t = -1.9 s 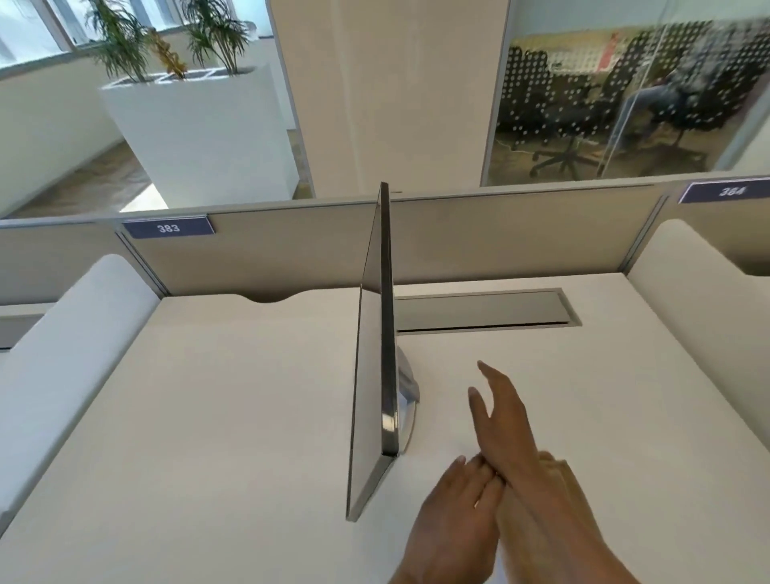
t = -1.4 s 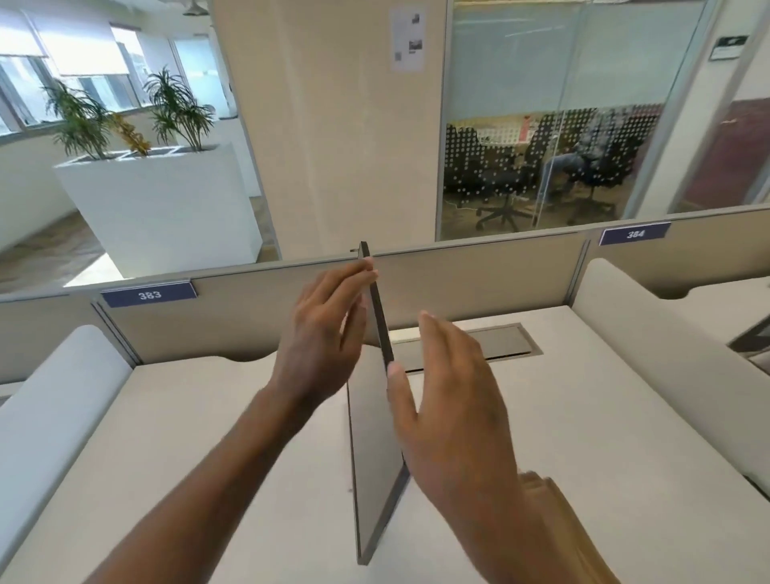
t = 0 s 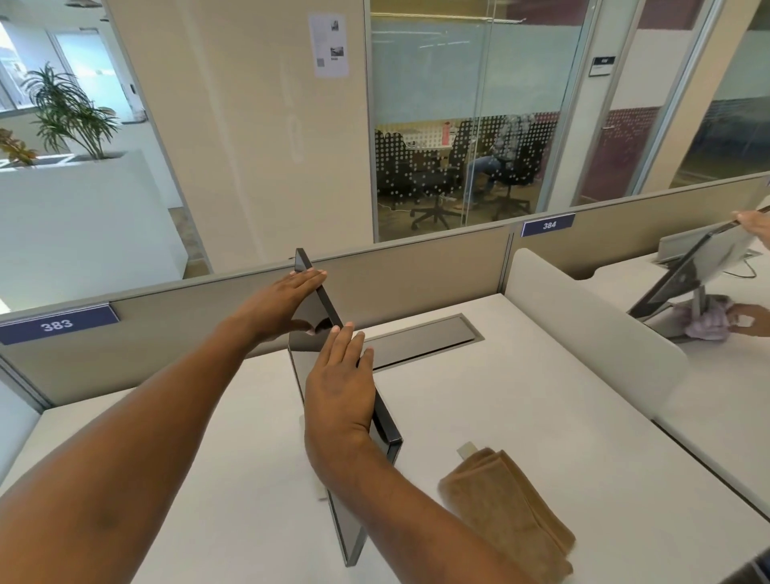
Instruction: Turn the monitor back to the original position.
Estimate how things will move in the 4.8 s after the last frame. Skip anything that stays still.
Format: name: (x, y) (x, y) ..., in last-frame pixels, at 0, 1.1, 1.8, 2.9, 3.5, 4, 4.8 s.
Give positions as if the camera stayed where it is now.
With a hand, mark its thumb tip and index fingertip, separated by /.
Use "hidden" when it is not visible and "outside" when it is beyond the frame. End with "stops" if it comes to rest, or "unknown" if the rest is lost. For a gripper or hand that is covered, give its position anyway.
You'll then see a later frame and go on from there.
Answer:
black computer monitor: (340, 403) (363, 384) (360, 371) (354, 363) (353, 362) (349, 354) (347, 352)
left hand: (312, 331)/(321, 271) (309, 334)/(295, 277) (310, 336)/(284, 285) (306, 346)/(263, 305) (272, 410)/(203, 394) (271, 408)/(228, 403) (270, 426)/(227, 429)
right hand: (329, 375)/(342, 319) (385, 369)/(360, 302) (405, 353)/(371, 293) (408, 333)/(409, 280) (430, 373)/(463, 348) (425, 362)/(453, 338) (432, 375)/(460, 357)

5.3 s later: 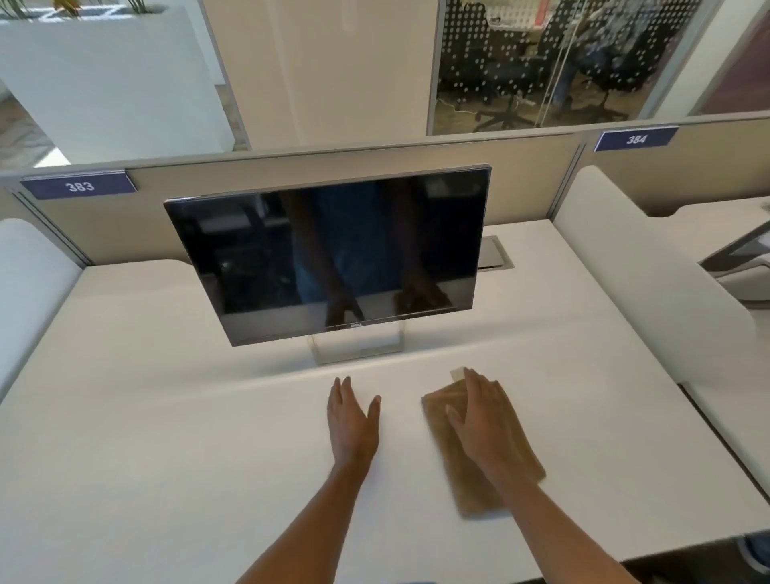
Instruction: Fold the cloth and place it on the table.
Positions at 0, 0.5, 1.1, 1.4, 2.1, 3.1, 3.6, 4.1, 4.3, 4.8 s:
brown cloth: (481, 446) (479, 442) (419, 444) (425, 435) (424, 433) (425, 425) (429, 426) (430, 424) (452, 418) (515, 390)
left hand: (373, 398)/(343, 380) (471, 446)/(462, 413) (394, 440)/(397, 411) (393, 442)/(395, 417) (421, 444)/(421, 432) (440, 429)/(454, 434) (410, 433)/(404, 411) (421, 421)/(413, 397) (443, 414)/(436, 388) (500, 389)/(491, 360)
right hand: (450, 407)/(469, 372) (484, 437)/(507, 427) (425, 441)/(440, 434) (438, 411)/(448, 405) (440, 417)/(451, 422) (420, 406)/(428, 418) (446, 405)/(461, 392) (429, 420)/(424, 395) (447, 417)/(443, 395) (511, 391)/(505, 374)

